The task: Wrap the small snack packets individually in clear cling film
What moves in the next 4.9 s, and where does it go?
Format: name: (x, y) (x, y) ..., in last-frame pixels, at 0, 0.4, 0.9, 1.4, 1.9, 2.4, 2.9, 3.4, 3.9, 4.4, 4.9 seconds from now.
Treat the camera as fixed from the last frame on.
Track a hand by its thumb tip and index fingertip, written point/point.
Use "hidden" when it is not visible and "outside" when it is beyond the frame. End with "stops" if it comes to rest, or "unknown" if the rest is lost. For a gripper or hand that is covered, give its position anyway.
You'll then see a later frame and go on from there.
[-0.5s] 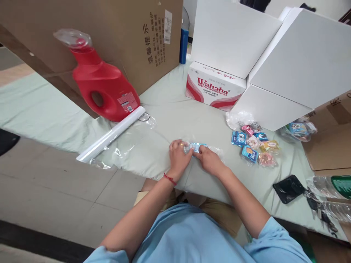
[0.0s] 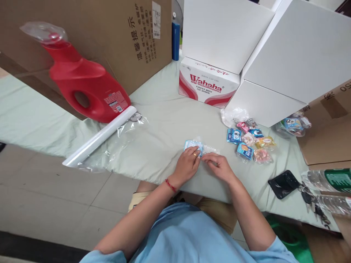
blue snack packet in cling film: (194, 148) (193, 147) (186, 148) (189, 148) (194, 149) (195, 147) (195, 146) (204, 153) (199, 168) (255, 144) hidden
left hand: (199, 157)/(202, 152) (197, 162)/(202, 153) (193, 165)/(199, 160) (181, 174)/(188, 173) (184, 175)/(190, 172) (184, 175)/(190, 172) (185, 175)/(189, 174) (187, 166)/(183, 154) (196, 166)/(195, 160) (165, 163)/(168, 161) (166, 165)/(170, 161)
right hand: (207, 160)/(200, 160) (214, 150)/(215, 152) (179, 146)/(184, 142) (185, 154)/(186, 149) (189, 156)/(189, 149) (193, 155)/(190, 150) (191, 154)/(189, 153) (209, 152)/(208, 148) (206, 166)/(204, 160) (259, 142)/(259, 136) (250, 129)/(246, 126)

